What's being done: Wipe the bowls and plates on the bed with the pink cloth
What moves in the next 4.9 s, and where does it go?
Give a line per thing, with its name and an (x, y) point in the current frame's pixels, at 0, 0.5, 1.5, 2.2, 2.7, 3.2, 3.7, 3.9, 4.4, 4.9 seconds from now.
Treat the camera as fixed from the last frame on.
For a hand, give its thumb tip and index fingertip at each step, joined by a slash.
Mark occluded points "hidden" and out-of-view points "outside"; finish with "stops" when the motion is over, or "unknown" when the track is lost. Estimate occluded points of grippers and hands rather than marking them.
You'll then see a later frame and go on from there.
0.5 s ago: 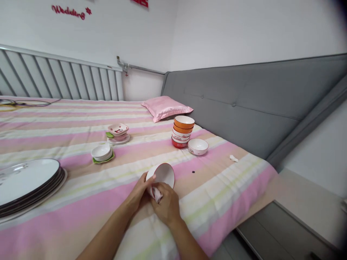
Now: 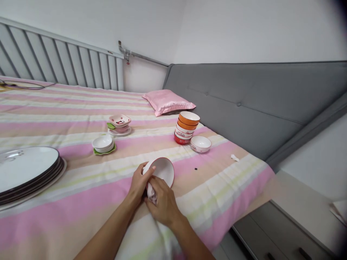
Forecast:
white bowl with red rim and foot: (160, 174) (165, 169) (168, 166) (167, 168) (168, 168) (172, 173) (177, 179) (180, 180) (180, 179) (172, 181)
pink cloth: (151, 191) (163, 183) (168, 191) (175, 181) (185, 164) (167, 170) (186, 174) (193, 178) (194, 180) (178, 169)
left hand: (156, 166)/(154, 163) (157, 164)/(154, 160) (166, 172)/(161, 156) (168, 177)/(159, 158) (169, 181)/(162, 158) unknown
right hand: (150, 198)/(146, 176) (160, 186)/(158, 177) (170, 174)/(160, 171) (176, 175)/(173, 169) (193, 165)/(191, 158) (161, 175)/(164, 165) (185, 163)/(184, 160) (192, 161)/(190, 163) (194, 161)/(190, 164) (174, 168)/(175, 162)

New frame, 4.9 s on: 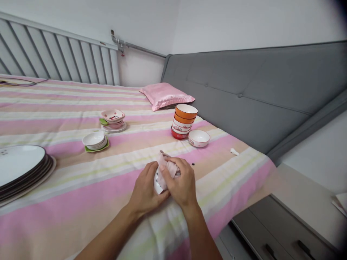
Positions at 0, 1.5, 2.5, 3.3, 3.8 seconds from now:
white bowl with red rim and foot: (164, 180) (167, 185) (161, 178) (146, 180) (146, 180)
pink cloth: (169, 168) (174, 178) (171, 181) (167, 180) (164, 180)
left hand: (169, 187)/(165, 166) (180, 197)/(172, 171) (168, 179)/(164, 168) (150, 166)/(149, 160) (148, 164)/(146, 159)
right hand: (164, 166)/(166, 160) (172, 163)/(169, 167) (173, 163)/(169, 170) unknown

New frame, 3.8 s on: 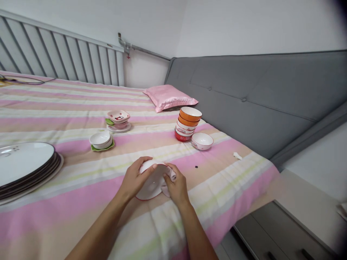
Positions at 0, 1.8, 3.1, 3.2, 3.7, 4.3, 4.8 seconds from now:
white bowl with red rim and foot: (152, 180) (163, 173) (169, 171) (169, 171) (171, 173) (169, 176) (160, 168)
pink cloth: (169, 181) (176, 172) (169, 179) (170, 181) (178, 185) (193, 172) (186, 171)
left hand: (155, 164)/(152, 159) (156, 167)/(159, 164) (171, 180)/(166, 163) (171, 181)/(165, 164) (175, 188)/(166, 163) (171, 181)/(161, 163) (164, 176)/(153, 155)
right hand: (166, 174)/(165, 164) (173, 171)/(176, 159) (171, 183)/(166, 176) (169, 185)/(165, 182) (169, 173)/(167, 169) (196, 162)/(193, 159) (186, 163)/(186, 153)

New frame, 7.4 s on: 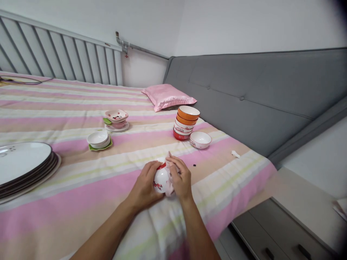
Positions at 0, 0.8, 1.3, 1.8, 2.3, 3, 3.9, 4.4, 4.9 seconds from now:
white bowl with red rim and foot: (162, 178) (172, 180) (176, 176) (167, 173) (166, 178) (168, 173) (173, 179) (172, 180) (165, 173)
pink cloth: (171, 177) (186, 180) (190, 185) (184, 184) (182, 172) (149, 167) (184, 176) (185, 175) (161, 164)
left hand: (163, 188)/(165, 165) (166, 188)/(176, 175) (169, 187)/(166, 164) (148, 164)/(159, 162) (155, 167)/(159, 176) (140, 164)/(149, 161) (168, 183)/(171, 182) (169, 186)/(170, 187) (162, 172)/(164, 175)
right hand: (172, 163)/(166, 159) (184, 163)/(181, 164) (190, 161)/(186, 167) (188, 162)/(179, 157) (187, 158)/(177, 152) (144, 175)/(140, 165) (189, 158)/(184, 153) (188, 158)/(182, 154) (159, 168)/(155, 160)

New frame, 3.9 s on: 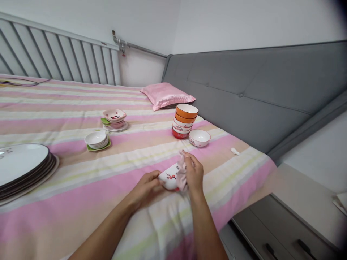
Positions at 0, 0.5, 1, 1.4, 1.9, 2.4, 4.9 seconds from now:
white bowl with red rim and foot: (171, 178) (170, 178) (162, 172) (157, 159) (142, 155) (128, 148) (200, 132)
pink cloth: (182, 175) (183, 174) (158, 163) (141, 164) (151, 168) (151, 167) (156, 170)
left hand: (166, 182)/(168, 181) (166, 185)/(168, 186) (159, 171)/(161, 174) (143, 164)/(146, 156) (125, 157)/(134, 149) (115, 149)/(118, 141) (157, 180)/(155, 161)
right hand: (187, 156)/(182, 152) (185, 156)/(180, 153) (156, 167)/(152, 159) (141, 177)/(135, 166) (152, 175)/(141, 170) (160, 170)/(157, 165) (204, 132)/(203, 135)

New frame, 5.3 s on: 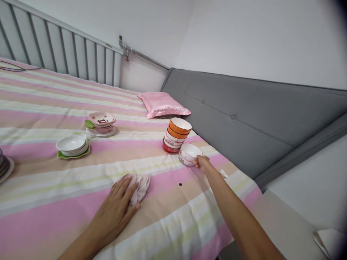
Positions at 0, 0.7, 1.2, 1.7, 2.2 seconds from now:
right hand: (196, 153)/(196, 155) (195, 153)/(196, 154) (200, 149)/(203, 149) (180, 135)/(181, 125) (179, 132)/(178, 133)

